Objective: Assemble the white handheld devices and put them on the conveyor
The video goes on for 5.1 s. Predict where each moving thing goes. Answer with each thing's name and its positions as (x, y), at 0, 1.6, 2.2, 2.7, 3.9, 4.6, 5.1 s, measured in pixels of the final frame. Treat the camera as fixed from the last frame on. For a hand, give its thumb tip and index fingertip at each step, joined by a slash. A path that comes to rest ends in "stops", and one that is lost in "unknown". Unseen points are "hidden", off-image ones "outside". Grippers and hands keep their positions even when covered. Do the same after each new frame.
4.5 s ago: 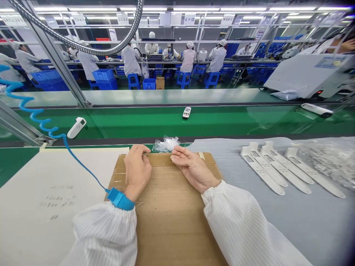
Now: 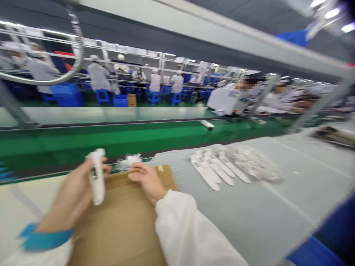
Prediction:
white handheld device body: (97, 176) (98, 175) (101, 174) (116, 172) (103, 183) (108, 176) (77, 148)
white plastic cover with window: (204, 173) (195, 171) (118, 176) (119, 178) (105, 186) (107, 175) (77, 147)
left hand: (101, 156)/(108, 158) (118, 175)/(122, 160) (120, 172)/(120, 168) (127, 178)/(126, 167) (134, 180)/(134, 167) (116, 169)/(123, 177) (83, 154)/(83, 154)
right hand: (127, 178)/(131, 168) (190, 153)/(191, 154) (129, 171)/(128, 166) (130, 172)/(131, 163) (129, 168)/(125, 171) (140, 159)/(131, 162) (137, 167)/(138, 161)

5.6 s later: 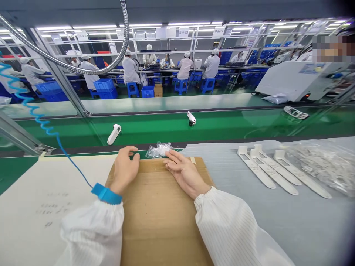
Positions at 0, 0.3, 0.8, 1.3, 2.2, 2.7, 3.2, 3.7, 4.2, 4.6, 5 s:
white handheld device body: (191, 118) (191, 118) (191, 118) (191, 118) (154, 123) (150, 164) (141, 159) (139, 153) (140, 153) (133, 154) (125, 154)
left hand: (137, 153)/(136, 149) (145, 159)/(150, 158) (185, 188)/(185, 164) (159, 165)/(164, 160) (144, 157)/(144, 148) (158, 166)/(164, 161) (148, 160)/(153, 155) (145, 165)/(150, 154) (143, 164)/(147, 153) (138, 161)/(142, 152) (135, 155)/(134, 150)
right hand: (167, 162)/(170, 151) (174, 150)/(169, 148) (194, 143)/(176, 138) (180, 148)/(168, 144) (159, 117)/(160, 115) (165, 156)/(164, 154) (154, 151)/(153, 154) (148, 158)/(152, 159) (154, 155)/(153, 162) (163, 154)/(163, 160) (170, 153)/(168, 156)

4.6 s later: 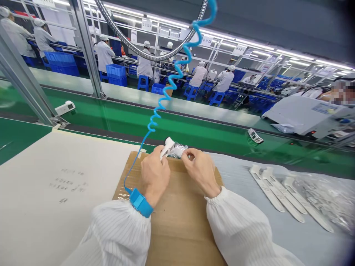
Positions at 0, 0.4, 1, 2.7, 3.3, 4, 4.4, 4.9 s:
white handheld device body: (166, 149) (160, 147) (172, 155) (190, 155) (199, 164) (220, 163) (214, 167) (167, 144)
white plastic cover with window: (267, 190) (267, 190) (267, 182) (190, 159) (198, 168) (211, 167) (207, 165) (164, 143)
left hand: (161, 157)/(165, 148) (160, 150)/(157, 144) (179, 151)/(175, 155) (188, 165)/(186, 153) (198, 176)/(187, 166) (193, 173)/(190, 158) (177, 157)/(180, 171) (166, 152)/(163, 147)
right hand: (185, 155)/(185, 161) (189, 156)/(185, 159) (255, 158)/(254, 162) unknown

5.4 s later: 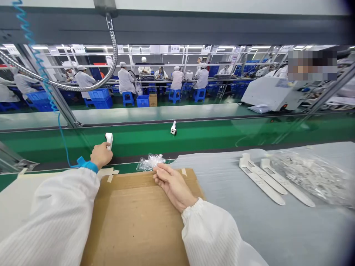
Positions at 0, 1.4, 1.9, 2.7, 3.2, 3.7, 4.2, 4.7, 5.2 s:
white handheld device body: (174, 128) (174, 128) (133, 137) (95, 186) (72, 179) (67, 183) (70, 183) (99, 182) (137, 189)
white plastic cover with window: (262, 183) (262, 183) (262, 183) (262, 183) (262, 183) (251, 179) (163, 168) (136, 179) (158, 189)
right hand: (156, 169)/(158, 165) (159, 145)/(158, 143) (150, 141)/(149, 142) (151, 166)/(152, 171) (157, 163)/(152, 160) (246, 164)/(238, 161) (175, 153)/(177, 151) (150, 172)/(149, 167) (174, 154)/(164, 170)

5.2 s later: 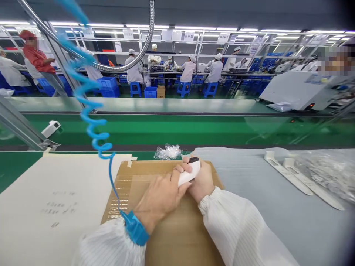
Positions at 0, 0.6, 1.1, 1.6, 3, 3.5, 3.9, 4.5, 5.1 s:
white handheld device body: (187, 172) (170, 164) (172, 162) (125, 132) (104, 133) stops
white plastic cover with window: (189, 177) (172, 167) (174, 160) (126, 131) (104, 132) stops
left hand: (186, 183)/(182, 174) (176, 167)/(173, 154) (159, 158)/(161, 174) (124, 142)/(127, 138) (147, 160)/(149, 159) stops
right hand: (198, 145)/(187, 160) (174, 155)/(168, 160) (189, 148)/(174, 149) (177, 156)/(174, 155) (173, 169)/(174, 158) (174, 167)/(174, 158) (174, 164)/(174, 158) (173, 164)/(173, 160) (173, 170)/(174, 160)

